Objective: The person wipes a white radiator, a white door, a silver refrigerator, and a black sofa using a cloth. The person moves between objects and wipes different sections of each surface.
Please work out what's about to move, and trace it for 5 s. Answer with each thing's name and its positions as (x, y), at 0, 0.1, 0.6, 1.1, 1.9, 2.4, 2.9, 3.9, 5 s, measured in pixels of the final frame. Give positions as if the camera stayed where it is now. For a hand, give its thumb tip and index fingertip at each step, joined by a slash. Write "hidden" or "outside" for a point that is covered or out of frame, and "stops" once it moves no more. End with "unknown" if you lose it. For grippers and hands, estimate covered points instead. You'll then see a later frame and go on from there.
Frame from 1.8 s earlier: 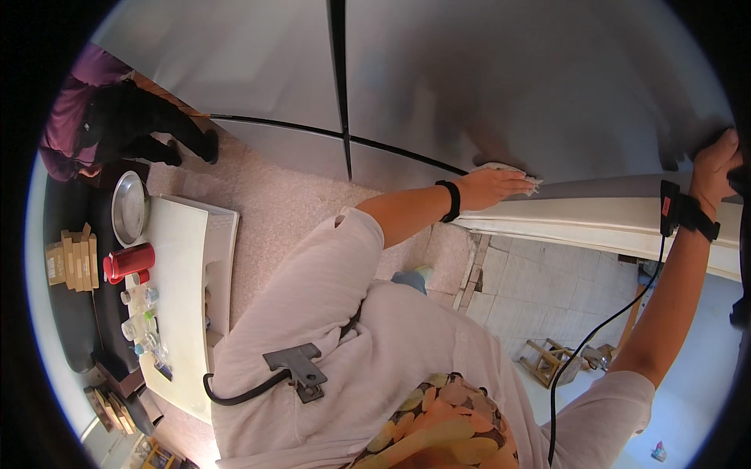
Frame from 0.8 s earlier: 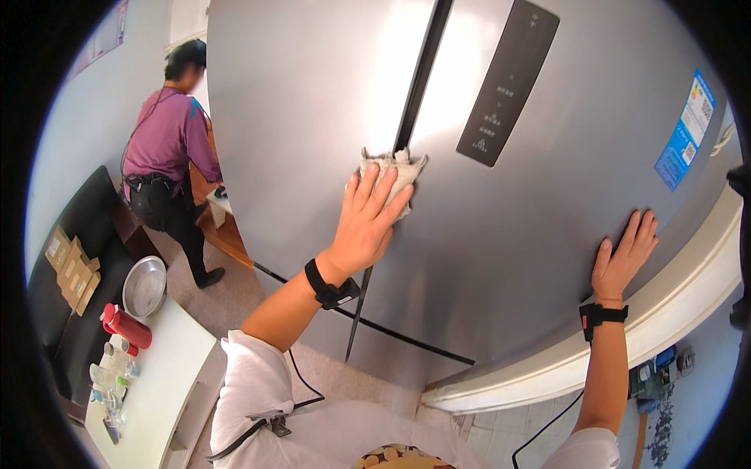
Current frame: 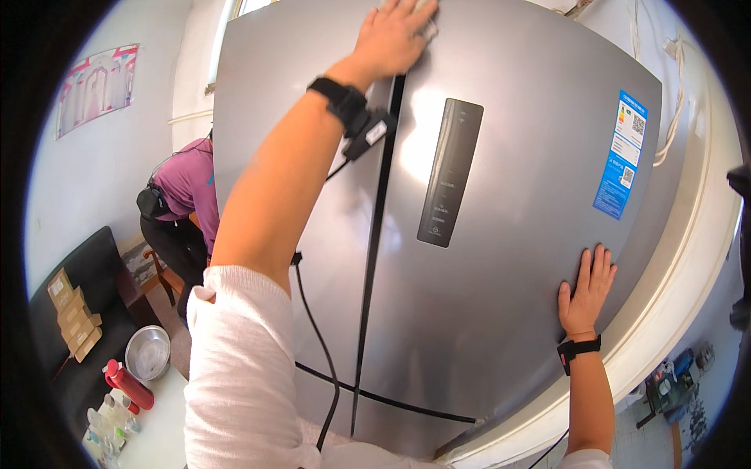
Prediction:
beige cleaning cloth: (417, 23) (420, 12) (408, 77) (368, 312) (415, 335) (443, 347) (370, 239) (398, 271) outside
left hand: (425, 33)/outside (427, 13)/outside (399, 104)/(422, 63) (361, 328)/(383, 319) (503, 82)/(531, 60) (426, 364)/(448, 360) (363, 279)/(383, 262) (395, 302)/(413, 289) outside
right hand: (566, 280)/(587, 249) (566, 280)/(587, 249) (568, 278)/(589, 247) (568, 278)/(589, 246) (567, 279)/(587, 248) (568, 278)/(589, 247) (570, 275)/(593, 244) (574, 273)/(596, 241) (571, 265)/(588, 236)

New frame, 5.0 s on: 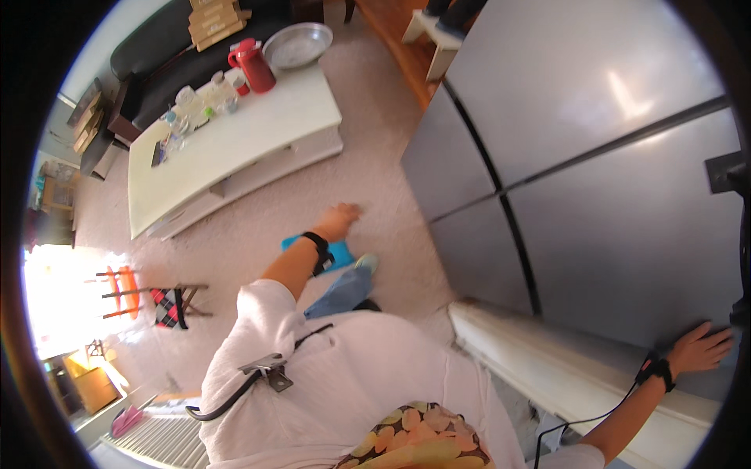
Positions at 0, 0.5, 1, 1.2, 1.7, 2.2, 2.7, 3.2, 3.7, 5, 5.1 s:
beige cleaning cloth: (350, 212) (255, 270) (283, 229) (303, 210) (635, 203) hidden (644, 277) hidden hidden hidden hidden
left hand: (347, 224)/(359, 213) (256, 275)/(261, 264) (282, 242)/(291, 228) (298, 227)/(309, 211) (581, 205)/(639, 175) unknown

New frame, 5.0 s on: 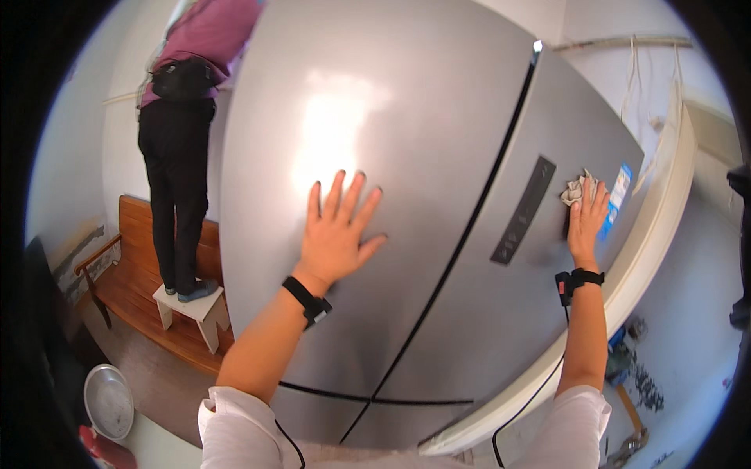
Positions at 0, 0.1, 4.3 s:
beige cleaning cloth: (581, 190) (570, 235) (446, 327)
right hand: (576, 192)/(589, 170) (560, 247)/(575, 226) (426, 337)/(444, 318)

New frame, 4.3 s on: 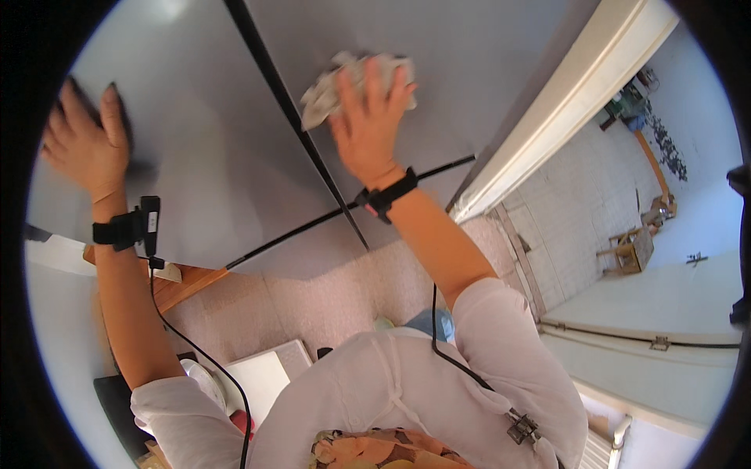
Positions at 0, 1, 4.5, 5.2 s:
beige cleaning cloth: (356, 86) (342, 19) (250, 248) (238, 254)
right hand: (335, 114)/(341, 75) (368, 48)/outside unknown

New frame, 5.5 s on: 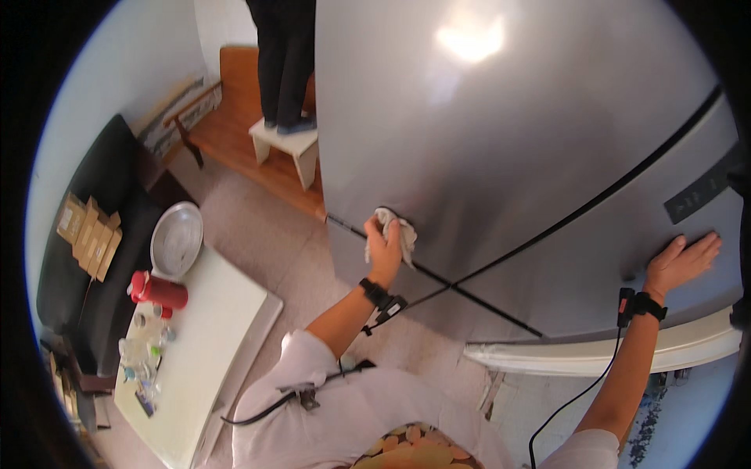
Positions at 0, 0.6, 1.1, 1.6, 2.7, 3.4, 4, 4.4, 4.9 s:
beige cleaning cloth: (393, 234) (467, 112) (407, 162) (566, 311) (576, 318) (622, 296) (593, 286) (484, 328) (457, 388)
left hand: (393, 220)/(379, 213) (499, 146)/(501, 109) (448, 177)/(435, 152) (570, 310)/(576, 289) (571, 193)/(595, 151) (524, 279)/(557, 246) (332, 458)/(322, 456) outside outside
right hand: (682, 234)/(713, 229) (678, 232)/(710, 229) (667, 231)/(702, 224) (607, 319)/(624, 291) (557, 306)/(585, 303) (606, 293)/(629, 283) (567, 298)/(583, 282) (477, 317)/(483, 306) (446, 384)/(455, 375)

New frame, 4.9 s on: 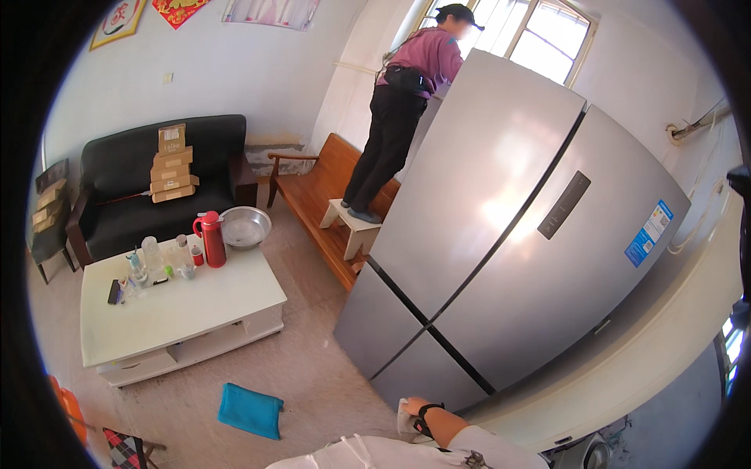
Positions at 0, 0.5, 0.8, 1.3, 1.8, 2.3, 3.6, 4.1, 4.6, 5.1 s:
beige cleaning cloth: (405, 416) (350, 437) (321, 434) (307, 425) (305, 415) hidden (144, 334) (130, 333) (84, 351) (77, 344)
left hand: outside outside outside outside outside (130, 466)/(130, 467) (84, 413)/(86, 416) unknown
right hand: (398, 405)/(407, 407) (338, 427)/(353, 425) (307, 427)/(320, 426) (295, 415)/(304, 415) (295, 408)/(306, 408) (241, 413)/(252, 412) (141, 325)/(146, 325) (125, 325)/(132, 326) (81, 341)/(88, 343) (73, 335)/(79, 337)

